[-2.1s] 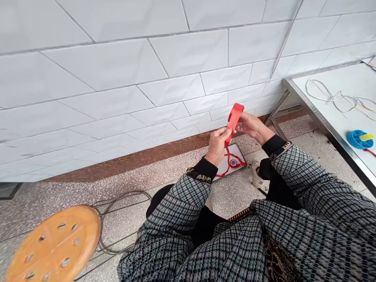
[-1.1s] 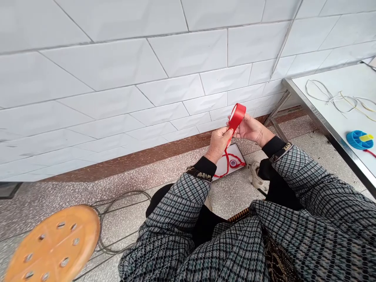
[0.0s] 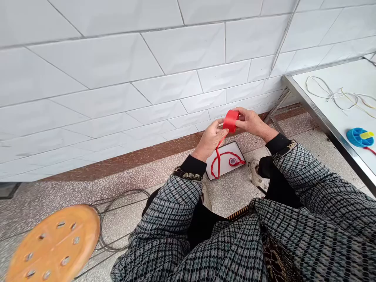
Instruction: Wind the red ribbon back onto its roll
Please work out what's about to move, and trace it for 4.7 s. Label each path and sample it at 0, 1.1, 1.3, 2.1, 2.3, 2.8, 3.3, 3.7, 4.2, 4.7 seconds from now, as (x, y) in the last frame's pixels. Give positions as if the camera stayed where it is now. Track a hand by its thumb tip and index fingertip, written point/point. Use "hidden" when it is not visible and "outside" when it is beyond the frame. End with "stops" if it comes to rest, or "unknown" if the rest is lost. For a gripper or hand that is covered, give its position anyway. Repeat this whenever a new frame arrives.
red ribbon roll: (231, 121) (234, 116) (233, 115) (236, 114) (235, 116) (235, 118) (231, 120) (235, 112) (234, 113) (233, 115)
left hand: (233, 130)/(228, 123) (231, 124)/(230, 132) (232, 125)/(229, 133) (236, 127)/(234, 135) (234, 128)/(231, 131) (232, 132)/(231, 121) (235, 133)/(228, 124) (231, 126)/(226, 129) (231, 127)/(223, 129) (234, 127)/(230, 132)
right hand: (232, 123)/(231, 115) (232, 119)/(232, 118) (231, 119)/(232, 118) (230, 116)/(230, 118) (228, 116)/(228, 120) (230, 121)/(228, 123) (229, 125)/(227, 112) (230, 114)/(233, 110) (228, 113)/(232, 117) (229, 115)/(231, 119)

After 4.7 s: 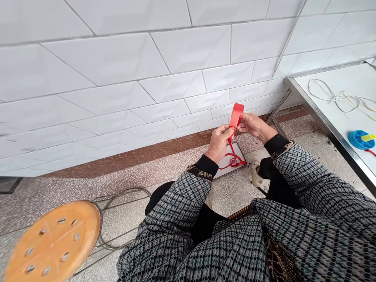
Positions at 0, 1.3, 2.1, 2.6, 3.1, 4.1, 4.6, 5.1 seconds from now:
red ribbon roll: (237, 114) (236, 118) (236, 123) (236, 117) (235, 119) (235, 123) stops
left hand: (238, 127)/(233, 131) (235, 130)/(231, 122) (237, 134)/(233, 125) (235, 128)/(230, 133) (236, 125)/(231, 134) (239, 132)/(233, 123) (235, 133)/(231, 125) (237, 133)/(233, 127)
right hand: (232, 114)/(234, 118) (230, 118)/(230, 122) (232, 126)/(229, 114) (239, 119)/(233, 111) (232, 120)/(232, 119) (229, 124)/(229, 127) (230, 127)/(232, 119) (232, 128)/(233, 120)

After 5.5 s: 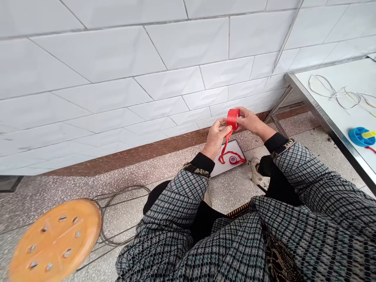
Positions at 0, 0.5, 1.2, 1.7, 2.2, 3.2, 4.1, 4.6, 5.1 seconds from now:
red ribbon roll: (233, 119) (235, 119) (279, 92) (281, 89) (275, 83) (227, 112) (228, 107) (227, 107) (229, 104)
left hand: (235, 126)/(228, 121) (234, 126)/(228, 123) (203, 173)/(197, 168) unknown
right hand: (233, 121)/(230, 113) (233, 122)/(231, 118) (273, 93)/(276, 92) (278, 88)/(278, 88) (276, 86)/(277, 76) (233, 114)/(225, 106) (231, 110)/(226, 102) (225, 109)/(224, 108) (229, 108)/(226, 108)

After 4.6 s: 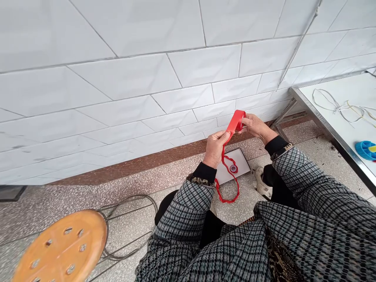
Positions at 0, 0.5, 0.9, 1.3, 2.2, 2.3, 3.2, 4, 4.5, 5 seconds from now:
red ribbon roll: (239, 121) (240, 118) (238, 124) (241, 119) (241, 121) (241, 122) (241, 123) (239, 126) (244, 117) (246, 116)
left hand: (233, 131)/(234, 136) (234, 130)/(237, 136) (212, 120)/(221, 127) (238, 133)/(239, 138) (239, 133)/(242, 138) (240, 133)/(242, 140) (243, 133)/(237, 140) (243, 136)/(236, 128) (236, 129)/(232, 133) (237, 133)/(228, 141)
right hand: (236, 122)/(235, 121) (239, 121)/(237, 121) (237, 124)/(235, 121) (240, 121)/(239, 119) (238, 122)/(238, 121) (238, 122)/(236, 122) (235, 125)/(234, 127) (235, 128)/(231, 125) (243, 122)/(240, 115) (242, 119)/(242, 115)

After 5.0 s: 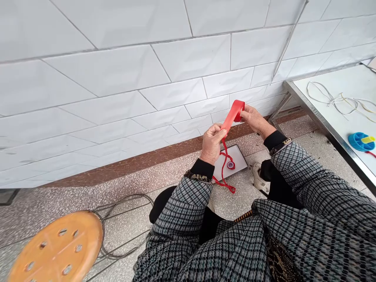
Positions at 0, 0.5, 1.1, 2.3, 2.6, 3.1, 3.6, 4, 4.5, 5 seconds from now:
red ribbon roll: (238, 110) (236, 112) (233, 116) (232, 122) (230, 125) (239, 116) (238, 115) (235, 121) (237, 120) (235, 123)
left hand: (229, 128)/(220, 136) (232, 128)/(227, 134) (233, 127)/(222, 135) (234, 131)/(229, 123) (233, 135)/(227, 126) (233, 134)/(228, 134) (234, 134)/(232, 137) (237, 134)/(234, 139) (235, 134)/(231, 141) (236, 133)/(229, 129)
right hand: (235, 114)/(235, 110) (234, 115)/(234, 111) (229, 118)/(230, 118) (227, 123)/(226, 127) (228, 127)/(225, 115) (237, 116)/(235, 107) (233, 116)/(234, 117) (230, 122)/(230, 125) (232, 121)/(233, 123) (229, 123)/(230, 126)

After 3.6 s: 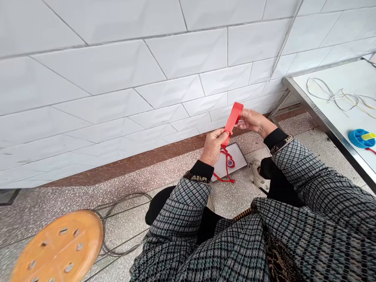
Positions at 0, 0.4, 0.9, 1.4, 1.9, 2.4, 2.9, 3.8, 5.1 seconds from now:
red ribbon roll: (236, 113) (233, 119) (235, 117) (234, 120) (232, 122) (231, 124) (238, 115) (231, 117) (231, 119)
left hand: (232, 132)/(230, 135) (235, 131)/(232, 137) (233, 132)/(230, 139) (235, 131)/(227, 126) (235, 133)/(229, 123) (235, 136)/(229, 125) (231, 130)/(229, 137) (231, 127)/(225, 134) (233, 129)/(224, 134)
right hand: (231, 113)/(232, 114) (228, 120)/(228, 123) (231, 119)/(231, 121) (227, 121)/(229, 124) (226, 123)/(227, 126) (228, 127)/(225, 117) (235, 116)/(233, 112) (230, 119)/(228, 118) (226, 121)/(228, 122)

